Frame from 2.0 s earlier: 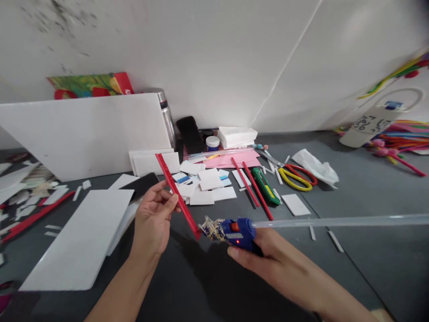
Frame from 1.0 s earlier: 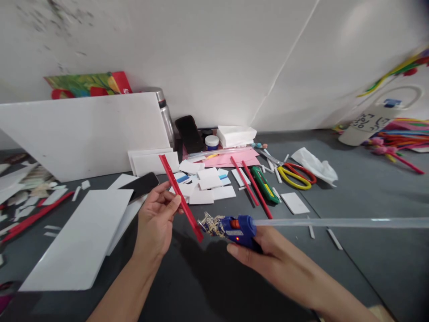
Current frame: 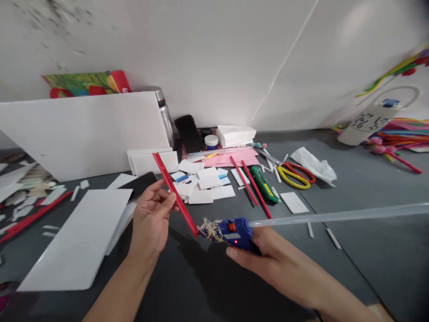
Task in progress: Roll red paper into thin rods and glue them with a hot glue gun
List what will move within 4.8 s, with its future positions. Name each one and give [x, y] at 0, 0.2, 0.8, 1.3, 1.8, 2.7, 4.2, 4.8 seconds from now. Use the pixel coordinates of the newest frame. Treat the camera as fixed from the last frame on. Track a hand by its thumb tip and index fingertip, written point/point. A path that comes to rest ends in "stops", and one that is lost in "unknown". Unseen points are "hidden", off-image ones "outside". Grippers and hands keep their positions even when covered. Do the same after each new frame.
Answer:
red rolled paper rod: [176, 194] [179, 196] [180, 196] [181, 197] [177, 197] [188, 203] [208, 218] [212, 228]
blue hot glue gun: [238, 233] [238, 231] [239, 230] [239, 228] [301, 202] hidden [315, 219] [315, 219]
left hand: [177, 193]/[168, 180] [181, 196]/[172, 182] [180, 196]/[172, 182] [183, 197]/[174, 183] [181, 197]/[170, 184] [189, 199]/[181, 186] [212, 215]/[207, 216] [215, 222]/[212, 223]
right hand: [231, 248]/[243, 259] [230, 245]/[241, 257] [229, 243]/[233, 251] [228, 242]/[234, 253] [283, 206]/[281, 220] unknown

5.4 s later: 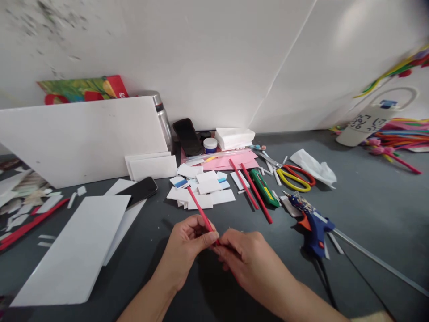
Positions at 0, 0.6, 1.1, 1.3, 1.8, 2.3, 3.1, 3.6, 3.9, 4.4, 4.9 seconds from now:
red rolled paper rod: [212, 232] [215, 233] [213, 233] [214, 234] [214, 232] [218, 236] [220, 242] [220, 253] stops
left hand: [221, 233]/[215, 233] [209, 221]/[209, 221] [209, 222]/[209, 221] [208, 222]/[209, 222] [209, 224]/[210, 224] [206, 218]/[204, 211] [200, 215]/[199, 209] [200, 217]/[196, 200] [200, 216]/[196, 203] [199, 217]/[196, 213] [199, 217]/[195, 209]
right hand: [217, 243]/[223, 259] [226, 245]/[227, 258] [225, 249]/[231, 264] [225, 250]/[217, 247] [225, 246]/[219, 248] [228, 242]/[225, 253] [230, 250]/[231, 265] [224, 262]/[207, 241] [223, 265]/[206, 240] stops

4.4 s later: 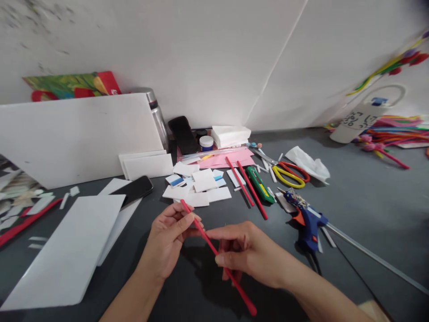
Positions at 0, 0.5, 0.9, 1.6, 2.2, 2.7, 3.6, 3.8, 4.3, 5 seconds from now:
red rolled paper rod: [214, 250] [214, 250] [213, 250] [218, 256] [217, 256] [219, 258] [222, 249] [221, 245] [201, 223] [200, 223]
left hand: [194, 214]/[191, 210] [194, 214]/[191, 206] [193, 214]/[190, 206] [197, 216]/[195, 209] [198, 216]/[196, 208] [198, 217]/[197, 217] [193, 210]/[196, 217] [195, 210]/[198, 217] stops
right hand: [215, 261]/[200, 237] [216, 261]/[199, 236] [211, 259]/[199, 239] [207, 252]/[208, 253] [208, 251]/[208, 253] [214, 250]/[206, 256] [213, 243]/[202, 225] [219, 243]/[199, 223] [224, 242]/[202, 223] [228, 249]/[204, 224]

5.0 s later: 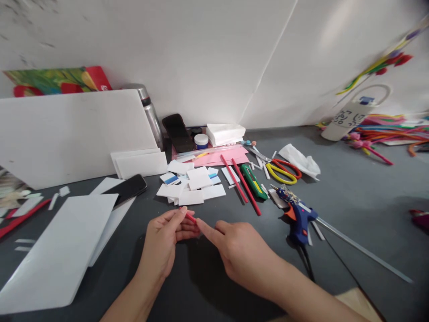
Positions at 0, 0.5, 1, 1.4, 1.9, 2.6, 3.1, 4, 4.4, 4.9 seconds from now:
red rolled paper rod: [194, 220] [189, 216] [209, 225] [202, 215] [196, 219] [191, 213] stops
blue hot glue gun: [301, 216] [301, 216] [301, 216] [301, 216] [301, 216] [304, 216] [314, 221] [324, 210] [309, 213] [316, 213]
left hand: [190, 207]/[194, 214] [197, 215]/[194, 213] [184, 204]/[181, 203] [201, 214]/[201, 211] [194, 210]/[195, 212] [190, 209]/[192, 209] stops
right hand: [222, 245]/[198, 221] [222, 245]/[198, 221] [210, 234]/[205, 222] [209, 225]/[206, 230] [211, 237]/[216, 244] [296, 224]/[314, 239] [314, 231]/[314, 234] [302, 221]/[308, 216] [308, 218]/[293, 209] [302, 218]/[300, 208]

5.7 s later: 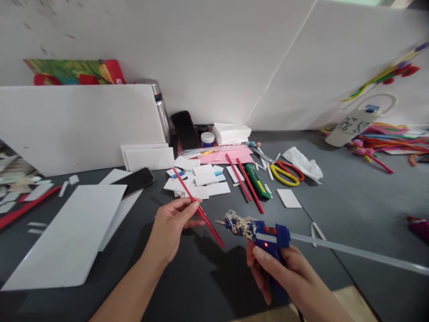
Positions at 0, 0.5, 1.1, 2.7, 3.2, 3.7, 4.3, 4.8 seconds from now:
blue hot glue gun: [269, 240] [261, 240] [258, 241] [261, 245] [269, 254] [279, 266] [278, 265] [286, 271]
left hand: [201, 204]/[201, 201] [204, 207]/[205, 205] [204, 208]/[206, 205] [205, 211]/[207, 208] [200, 206]/[201, 203] [197, 204]/[198, 199] stops
right hand: [253, 250]/[247, 266] [245, 250]/[244, 268] [243, 251]/[248, 271] [242, 253]/[255, 276] [249, 264]/[269, 288] [259, 274]/[263, 287] [259, 274]/[256, 276] [267, 281]/[267, 288]

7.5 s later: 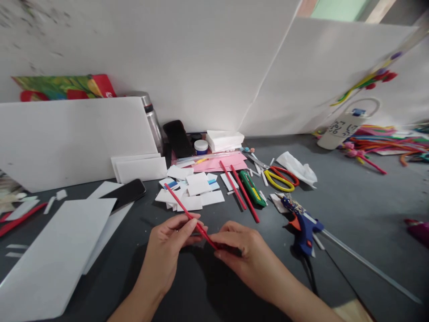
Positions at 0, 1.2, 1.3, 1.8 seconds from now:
right hand: [220, 251]/[207, 253] [209, 259]/[206, 246] [210, 255]/[205, 246] [216, 253]/[208, 246]

